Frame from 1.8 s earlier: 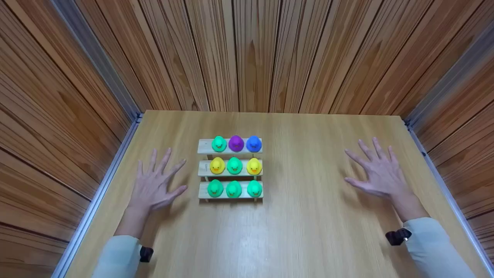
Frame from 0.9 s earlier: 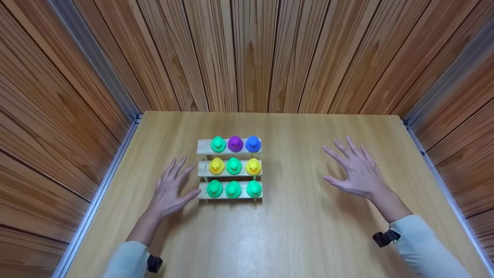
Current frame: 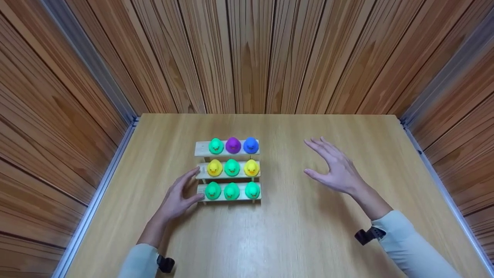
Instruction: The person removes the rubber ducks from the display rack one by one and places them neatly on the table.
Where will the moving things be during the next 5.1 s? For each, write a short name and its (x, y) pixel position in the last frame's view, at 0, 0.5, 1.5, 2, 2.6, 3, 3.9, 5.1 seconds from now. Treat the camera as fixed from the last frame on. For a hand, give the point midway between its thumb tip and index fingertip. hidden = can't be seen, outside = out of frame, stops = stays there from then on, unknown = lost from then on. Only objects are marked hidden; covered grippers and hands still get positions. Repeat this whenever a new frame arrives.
blue rubber duck: (251, 145) (251, 145) (251, 145) (251, 145) (251, 145) (250, 145) (252, 145) (279, 145)
right hand: (309, 157) (300, 157) (282, 143) (265, 143) (257, 143) (253, 145) (255, 145) (282, 146)

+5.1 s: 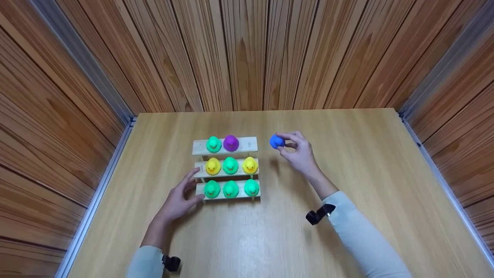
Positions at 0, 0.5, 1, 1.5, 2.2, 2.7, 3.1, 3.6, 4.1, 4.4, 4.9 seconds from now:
blue rubber duck: (277, 141) (279, 144) (280, 149) (279, 154) stops
right hand: (280, 143) (282, 145) (285, 149) (284, 154) (285, 156) (286, 152) (287, 148) (282, 144) (269, 141) (260, 138) (245, 138)

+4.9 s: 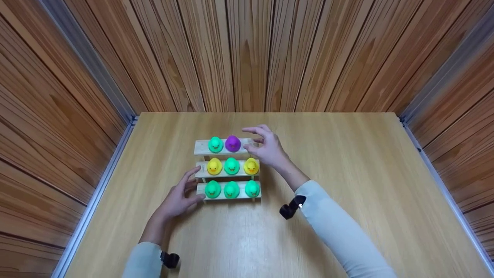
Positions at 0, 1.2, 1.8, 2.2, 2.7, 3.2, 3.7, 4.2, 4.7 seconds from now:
purple rubber duck: (233, 144) (232, 144) (233, 144) (234, 143) (243, 142) (257, 141) (271, 139) (285, 143) (293, 145)
right hand: (247, 139) (233, 144) (233, 144) (235, 143) (245, 141) (261, 140) (275, 139) (290, 143) (298, 145)

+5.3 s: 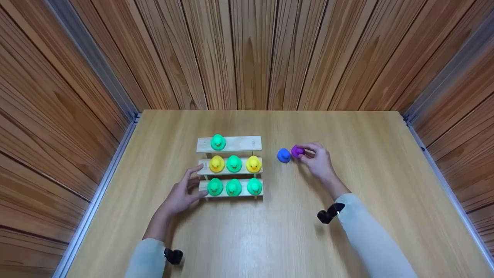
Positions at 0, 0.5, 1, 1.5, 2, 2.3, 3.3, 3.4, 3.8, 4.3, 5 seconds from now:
right hand: (302, 152) (303, 154) (301, 156) (302, 155) (302, 150) (299, 148) (275, 142) (272, 141) (258, 139) (239, 137) (218, 138)

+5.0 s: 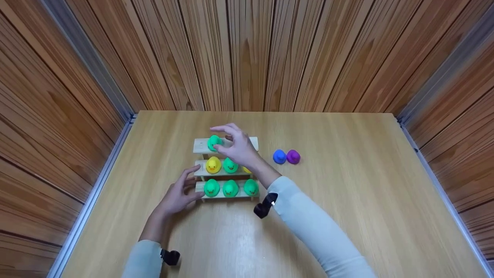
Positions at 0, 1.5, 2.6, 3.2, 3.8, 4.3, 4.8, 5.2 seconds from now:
green rubber duck: (215, 143) (215, 144) (221, 141) (238, 139) (256, 139) (273, 140) (290, 143) (300, 147)
right hand: (215, 139) (214, 143) (222, 141) (239, 140) (257, 140) (275, 140) (292, 144) (302, 148)

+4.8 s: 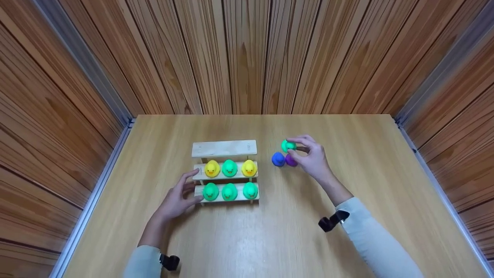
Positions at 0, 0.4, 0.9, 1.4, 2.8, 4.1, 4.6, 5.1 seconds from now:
green rubber duck: (288, 146) (298, 149) (305, 151) (305, 155) stops
right hand: (291, 147) (301, 150) (307, 151) (307, 155) (309, 158) (301, 161) (290, 164) (277, 167)

